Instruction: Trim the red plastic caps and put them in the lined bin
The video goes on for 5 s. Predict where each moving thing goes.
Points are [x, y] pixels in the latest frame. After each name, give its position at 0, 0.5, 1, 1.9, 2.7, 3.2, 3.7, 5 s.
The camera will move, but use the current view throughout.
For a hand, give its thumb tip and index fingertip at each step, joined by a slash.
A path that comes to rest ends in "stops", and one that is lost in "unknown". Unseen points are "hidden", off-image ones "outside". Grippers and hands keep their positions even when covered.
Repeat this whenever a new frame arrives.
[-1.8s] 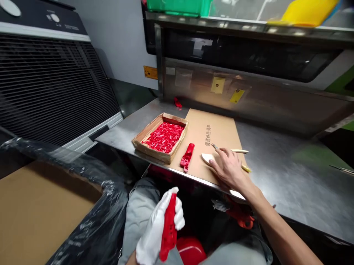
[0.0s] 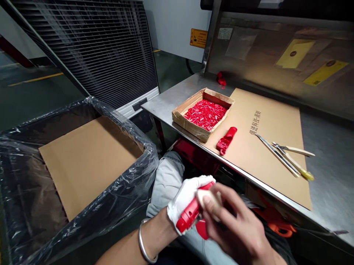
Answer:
red plastic cap: [194, 208] [194, 208] [193, 208] [191, 208] [177, 189] hidden hidden [140, 151]
white wedge sponge: [207, 201] [209, 196] [203, 209] [199, 215] [195, 221] [212, 182] [223, 157] [212, 202]
right hand: [208, 217]/[200, 199] [207, 215]/[200, 199] [206, 213]/[199, 198] [202, 216]/[195, 201] [199, 225]/[190, 212] unknown

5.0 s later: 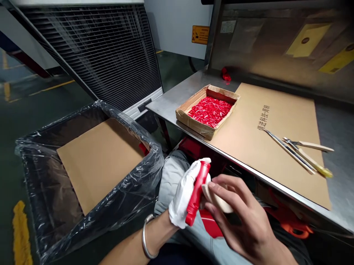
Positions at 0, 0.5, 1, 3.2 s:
white wedge sponge: [217, 198] [217, 193] [217, 187] [216, 197]
right hand: [215, 208]/[209, 189] [211, 215]/[199, 195] [211, 210]/[205, 193] [207, 212]/[200, 198]

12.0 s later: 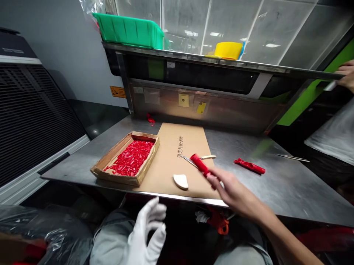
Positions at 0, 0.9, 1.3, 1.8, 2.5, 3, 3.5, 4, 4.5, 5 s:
red plastic cap: [202, 169] [133, 253] [139, 253] [143, 260] outside [147, 262] [144, 260] [126, 253] [81, 256] outside
cutting pliers with cream handles: [206, 158] [207, 162] [194, 223] outside outside outside outside [143, 254] [107, 238] [149, 162]
left hand: [158, 223]/[154, 202] [134, 211]/[142, 207] [138, 211]/[144, 206] [140, 215]/[147, 209] [152, 218]/[156, 216] [155, 217]/[159, 215] [147, 216]/[147, 214] [125, 210]/[129, 206] [64, 227]/[63, 224] [39, 237]/[58, 217]
right hand: [210, 175]/[208, 179] [206, 162]/[210, 157] [201, 222]/[193, 204] outside/[166, 244] outside/[163, 258] outside/[165, 252] outside [145, 263]/[155, 251] [110, 244]/[115, 224] [141, 173]/[146, 159]

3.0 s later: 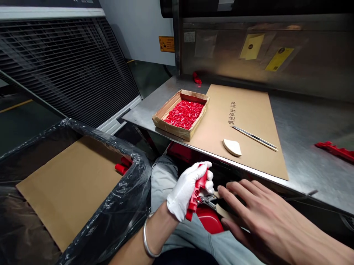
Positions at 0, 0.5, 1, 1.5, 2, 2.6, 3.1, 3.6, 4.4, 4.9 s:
red plastic cap: [196, 193] [193, 190] [181, 181] [152, 171] [147, 174] [168, 178] [206, 136] [212, 135] stops
red plastic cap: [336, 151] [336, 151] [336, 151] [336, 151] [336, 151] [336, 151] [313, 153] [282, 155] [213, 197] [200, 194]
cutting pliers with cream handles: [220, 205] [217, 203] [202, 186] [175, 164] [203, 116] [219, 167] [272, 169] [328, 170] [245, 212] [232, 211]
left hand: [208, 165]/[210, 165] [200, 162]/[199, 161] [182, 151]/[184, 150] [141, 149]/[141, 146] [131, 148]/[139, 139] [172, 150]/[176, 150] [216, 116]/[214, 116] [280, 137]/[265, 131] [215, 166]/[214, 163] [208, 166]/[210, 163]
right hand: [226, 210]/[219, 193] [221, 209]/[225, 209] [203, 193]/[208, 189] [178, 169]/[179, 157] [197, 124]/[201, 112] [229, 177]/[228, 154] unknown

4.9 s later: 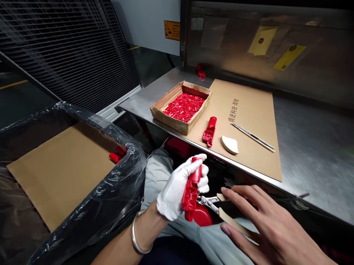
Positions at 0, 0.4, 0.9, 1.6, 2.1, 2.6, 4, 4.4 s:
red plastic cap: [192, 188] [194, 190] [198, 190] [199, 192] [198, 187] [199, 191] [197, 198] [197, 197]
left hand: [203, 161]/[205, 158] [210, 166]/[207, 158] [213, 167]/[209, 158] [218, 170]/[213, 169] [209, 163]/[204, 168] [212, 166]/[208, 170] [213, 173]/[209, 175] [213, 172]/[210, 176]
right hand: [229, 223]/[223, 192] [222, 220]/[218, 192] [225, 219]/[220, 190] [226, 212]/[220, 190] [223, 211]/[221, 201] [223, 211]/[219, 195] [222, 217]/[221, 207] [218, 209]/[225, 215]

